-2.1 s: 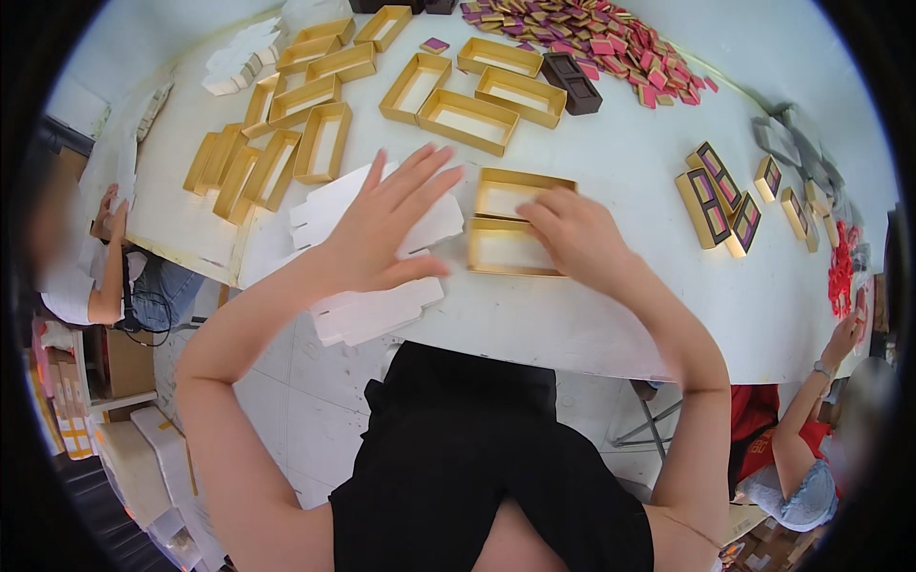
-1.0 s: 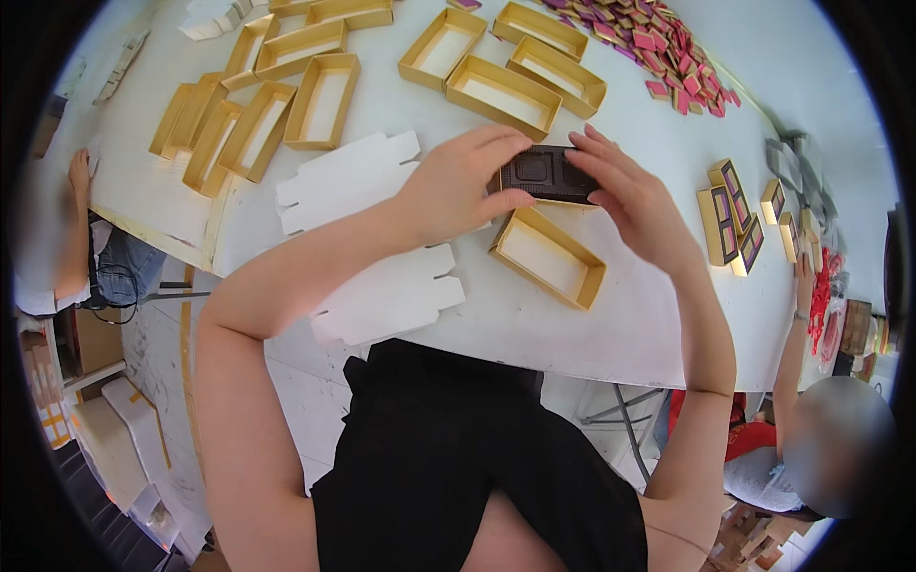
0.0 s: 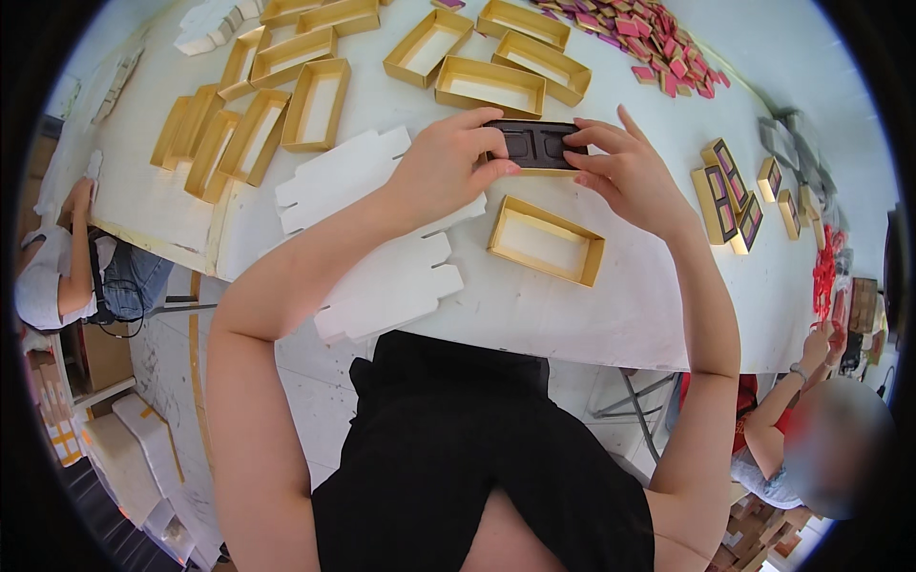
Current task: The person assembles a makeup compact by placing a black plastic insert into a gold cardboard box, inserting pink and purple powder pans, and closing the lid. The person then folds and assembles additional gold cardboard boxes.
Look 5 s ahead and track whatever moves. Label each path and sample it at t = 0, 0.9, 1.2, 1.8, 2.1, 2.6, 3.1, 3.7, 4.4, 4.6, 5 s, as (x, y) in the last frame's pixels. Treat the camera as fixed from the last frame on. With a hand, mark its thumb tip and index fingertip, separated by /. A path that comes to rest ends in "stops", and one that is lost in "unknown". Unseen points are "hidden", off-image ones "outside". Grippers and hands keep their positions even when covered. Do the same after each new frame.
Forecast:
gold cardboard box: (535, 153) (531, 139) (531, 139) (531, 139) (531, 139) (531, 139) (531, 139) (531, 139) (538, 136) (632, 157) (679, 164)
gold cardboard box: (545, 240) (545, 240) (545, 240) (545, 240) (539, 202) (536, 200) (541, 208) (539, 199) (543, 190) (619, 204) (667, 205)
black plastic insert: (535, 144) (531, 132) (531, 132) (531, 132) (531, 132) (531, 132) (531, 132) (531, 132) (540, 132) (639, 157) (684, 165)
black plastic insert: hidden outside (654, 138) (667, 164) (541, 200) (541, 197) (556, 199) (544, 196) (543, 190) (624, 205) (671, 207)
gold cardboard box: (428, 47) (428, 47) (428, 47) (428, 47) (428, 47) (428, 47) (428, 47) (428, 47) (428, 47) (428, 47) (461, 22)
gold cardboard box: (490, 87) (490, 87) (490, 87) (490, 87) (490, 87) (490, 87) (490, 87) (490, 87) (490, 87) (490, 87) (518, 85)
left hand: (509, 170)/(496, 157) (520, 253)/(548, 187) (518, 264)/(554, 177) (505, 245)/(537, 126) (510, 249)/(525, 121) (502, 225)/(531, 111) (529, 226)/(524, 176) (499, 230)/(495, 211) (490, 185)/(489, 141) (422, 85)/(426, 28) (505, 95)/(516, 52)
right hand: (576, 175)/(573, 163) outside (697, 152)/(687, 141) (674, 194)/(666, 144) (542, 239)/(522, 200) (542, 230)/(539, 180) (555, 215)/(559, 181) (536, 249)/(524, 191) (528, 228)/(543, 142) (599, 230)/(637, 178) (646, 221)/(687, 182)

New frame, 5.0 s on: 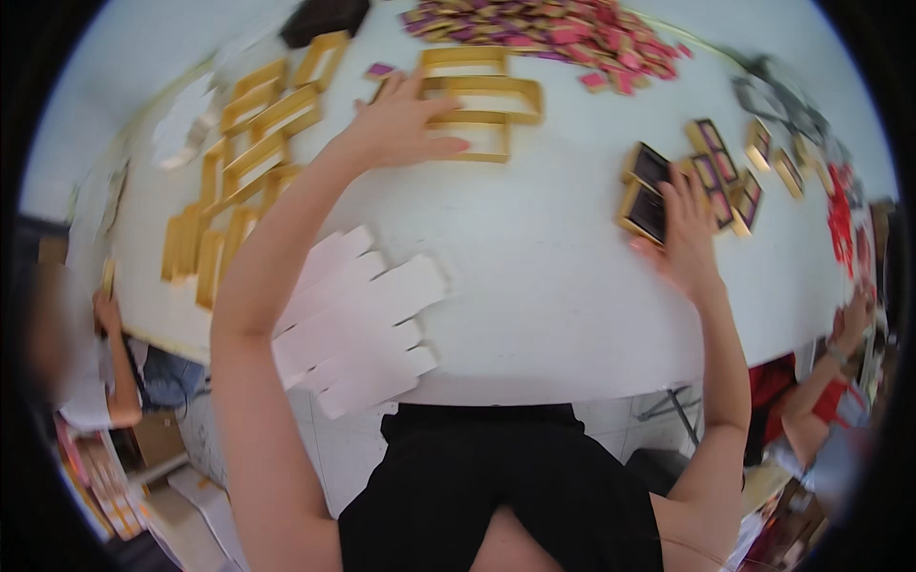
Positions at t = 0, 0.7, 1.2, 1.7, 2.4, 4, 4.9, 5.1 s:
gold cardboard box: (648, 169) (514, 154) stops
gold cardboard box: (647, 214) (570, 261) (547, 206) (551, 210) (548, 204) stops
black plastic insert: (654, 169) (514, 150) stops
black plastic insert: (653, 214) (569, 259) (547, 202) (551, 207) (547, 201) (548, 199) (540, 199) (542, 203)
pink and gold powder pan: hidden (619, 79) (586, 113) (540, 159) (534, 146) stops
purple and gold powder pan: hidden hidden hidden hidden (501, 55) (492, 147) stops
gold cardboard box: (389, 93) (358, 127) (335, 155) stops
gold cardboard box: (464, 137) (420, 141) stops
gold cardboard box: (485, 99) (425, 97) (412, 95) stops
gold cardboard box: (464, 61) (384, 65) (375, 74) stops
left hand: (453, 152)/(454, 101) (445, 141)/(432, 96) (518, 239)/(554, 201) (525, 244)/(556, 207) (534, 250)/(554, 203) (522, 232)/(524, 205) stops
right hand: (628, 238)/(664, 183) (610, 91)/(624, 70) (593, 108)/(579, 98) (550, 151)/(541, 144) (515, 44)/(499, 40) (600, 86)/(595, 74) (570, 245)/(561, 189) (563, 254)/(558, 199)

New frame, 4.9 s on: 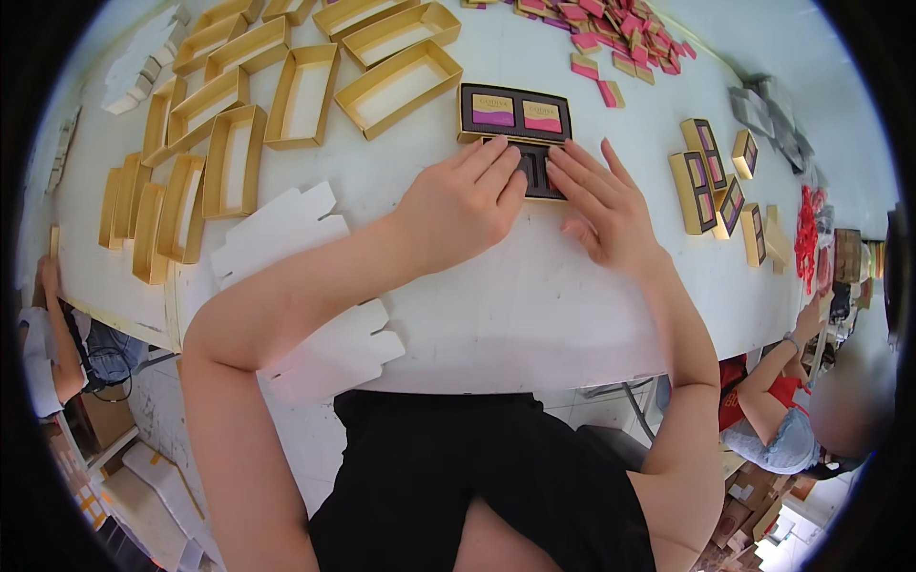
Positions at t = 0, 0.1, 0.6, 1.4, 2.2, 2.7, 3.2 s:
gold cardboard box: (514, 117) (514, 117) (514, 117) (514, 117) (712, 152) hidden hidden
gold cardboard box: (527, 173) (531, 178) (536, 169) (530, 166) (687, 189) hidden hidden
black plastic insert: (517, 113) (517, 113) (517, 113) (517, 113) (716, 153) hidden hidden
black plastic insert: (531, 170) (533, 175) (538, 167) (533, 163) (690, 188) hidden hidden
pink and gold powder pan: (541, 116) (541, 116) (541, 116) (541, 116) (726, 146) hidden hidden
purple and gold powder pan: (492, 110) (492, 110) (492, 110) (492, 110) (708, 162) hidden hidden
purple and gold powder pan: hidden hidden outside (508, 161) hidden hidden hidden
gold cardboard box: (303, 94) (303, 94) (303, 94) (303, 94) (315, 107) (424, 149) (480, 190)
gold cardboard box: (398, 89) (398, 89) (398, 89) (398, 89) (406, 87) (541, 214) (561, 246)
gold cardboard box: (401, 36) (401, 36) (401, 36) (401, 36) (419, 31) (563, 160) (592, 195)
gold cardboard box: (365, 11) (365, 11) (365, 11) (365, 11) (385, 1) (544, 110) (592, 145)
left hand: (503, 200)/(511, 175) (502, 198)/(509, 175) (502, 194)/(507, 172) (492, 197)/(476, 138) (408, 84)/(401, 26) (542, 196)/(534, 157) (231, 122)/(210, 96)
right hand: (556, 224)/(555, 163) (548, 232)/(550, 174) (514, 1)/outside (496, 227)/(499, 162) (664, 188)/(695, 160) (675, 145)/(703, 110) (550, 236)/(543, 151)

